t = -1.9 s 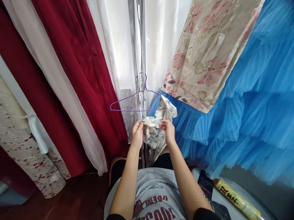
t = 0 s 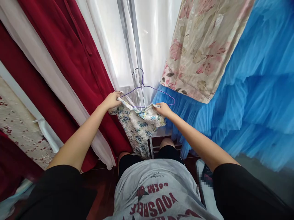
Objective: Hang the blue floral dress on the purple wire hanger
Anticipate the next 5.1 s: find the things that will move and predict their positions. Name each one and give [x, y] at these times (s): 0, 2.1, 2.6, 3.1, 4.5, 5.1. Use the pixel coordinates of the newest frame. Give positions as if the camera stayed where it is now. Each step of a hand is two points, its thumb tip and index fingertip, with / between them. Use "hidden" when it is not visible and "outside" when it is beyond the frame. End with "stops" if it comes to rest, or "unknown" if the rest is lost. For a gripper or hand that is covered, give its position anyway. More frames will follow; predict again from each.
purple wire hanger: [144, 96] hidden hidden [134, 90] stops
right hand: [153, 107]/[154, 110] [187, 147]/[145, 126] [168, 119]/[149, 132] [149, 130]/[150, 133] [140, 97]/[139, 100] [141, 100]/[141, 104]

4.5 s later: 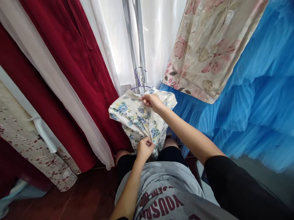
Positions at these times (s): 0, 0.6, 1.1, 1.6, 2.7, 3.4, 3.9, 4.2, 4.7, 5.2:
blue floral dress: [143, 120] [145, 125] [140, 117] [154, 137] [149, 123] [148, 123] [147, 119] [122, 140] [126, 144] [154, 114]
purple wire hanger: [142, 87] [142, 87] [142, 87] [142, 87] [142, 87] [141, 90] [131, 79] [102, 97] [121, 104] [164, 73]
left hand: [154, 145]/[153, 145] [143, 97]/[145, 99] [103, 92]/[106, 96] unknown
right hand: [144, 97]/[142, 100] [145, 99]/[145, 104] [143, 115]/[143, 120] [153, 133]/[154, 130] [152, 92]/[154, 93] [159, 92]/[161, 96] [162, 74]/[163, 80] [141, 119]/[136, 115] [167, 106]/[168, 112] [191, 88]/[190, 94]

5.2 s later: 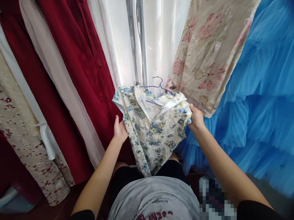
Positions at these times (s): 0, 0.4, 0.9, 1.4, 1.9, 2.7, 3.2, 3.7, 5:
blue floral dress: [153, 125] [146, 135] [145, 133] [148, 129] [149, 130] [150, 127] [161, 138] [162, 161] [142, 138]
purple wire hanger: [158, 93] [148, 105] stops
left hand: [117, 116]/[131, 118] [130, 137]/[129, 135] [136, 147]/[134, 144] [157, 143]/[156, 143] [150, 144]/[152, 143] [116, 116]/[116, 118] [148, 126]/[151, 127] [157, 143]/[159, 149] [116, 116]/[120, 115]
right hand: [187, 103]/[187, 108] [178, 107]/[178, 110] [149, 138]/[150, 144] [156, 138]/[156, 143] [149, 104]/[149, 107] [143, 129]/[144, 133] [168, 125]/[163, 130] [159, 147]/[158, 150] [159, 118]/[159, 121]

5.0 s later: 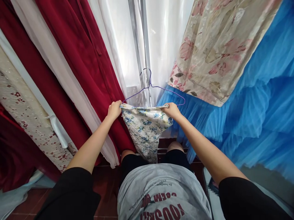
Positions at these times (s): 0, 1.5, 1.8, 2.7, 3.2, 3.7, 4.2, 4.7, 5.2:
blue floral dress: [146, 128] [152, 123] [149, 124] hidden hidden [145, 123] stops
purple wire hanger: [152, 95] [148, 87] [148, 85] hidden hidden [141, 94] stops
left hand: [120, 107]/[123, 105] [126, 97]/[127, 102] [116, 99]/[120, 101] unknown

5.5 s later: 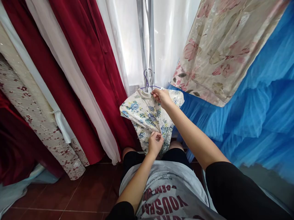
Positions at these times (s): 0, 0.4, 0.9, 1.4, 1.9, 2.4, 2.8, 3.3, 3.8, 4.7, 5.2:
blue floral dress: [151, 117] [151, 122] [151, 123] [155, 122] [165, 138] [164, 145] [178, 127] [153, 120] [150, 119] [143, 115] [122, 122]
purple wire hanger: [150, 87] [150, 87] [150, 87] [150, 87] [150, 87] [150, 87] [150, 87] [150, 87] [140, 84] [125, 76] [131, 88]
left hand: [162, 137]/[162, 138] [148, 96]/[150, 95] [147, 87]/[147, 89] [123, 113]/[124, 113] [159, 120]/[159, 121] [164, 123]/[167, 126] [161, 130]/[162, 132] [129, 107]/[132, 109] [121, 102]/[124, 102] [124, 87]/[121, 96] [155, 81]/[156, 95]
right hand: [153, 91]/[152, 94] [152, 95]/[153, 100] [151, 99]/[154, 102] [151, 112]/[153, 115] [170, 121]/[168, 124] [165, 131]/[163, 129] [190, 99]/[192, 93] [156, 92]/[160, 95] [158, 90]/[160, 93] [156, 87]/[157, 92] [164, 104]/[162, 106]

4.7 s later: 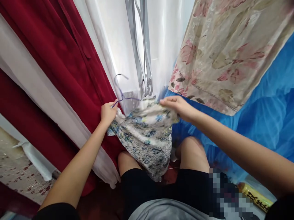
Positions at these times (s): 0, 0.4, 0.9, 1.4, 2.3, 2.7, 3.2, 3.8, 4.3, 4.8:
blue floral dress: [146, 136] [122, 157] [153, 132] [168, 134] [152, 137] [159, 131] [159, 130] [160, 126] [164, 129] [168, 123]
purple wire hanger: [123, 99] [132, 116] [148, 107] [161, 100] stops
left hand: [118, 101]/[114, 111] [159, 94]/[162, 112] unknown
right hand: [161, 102]/[163, 108] [173, 122]/[168, 123] [196, 103]/[195, 108] [196, 106]/[195, 108] [166, 151]/[169, 159] [169, 154]/[171, 161] [161, 113]/[162, 119] [166, 110]/[166, 113] [164, 111]/[167, 116] [158, 128]/[161, 131]

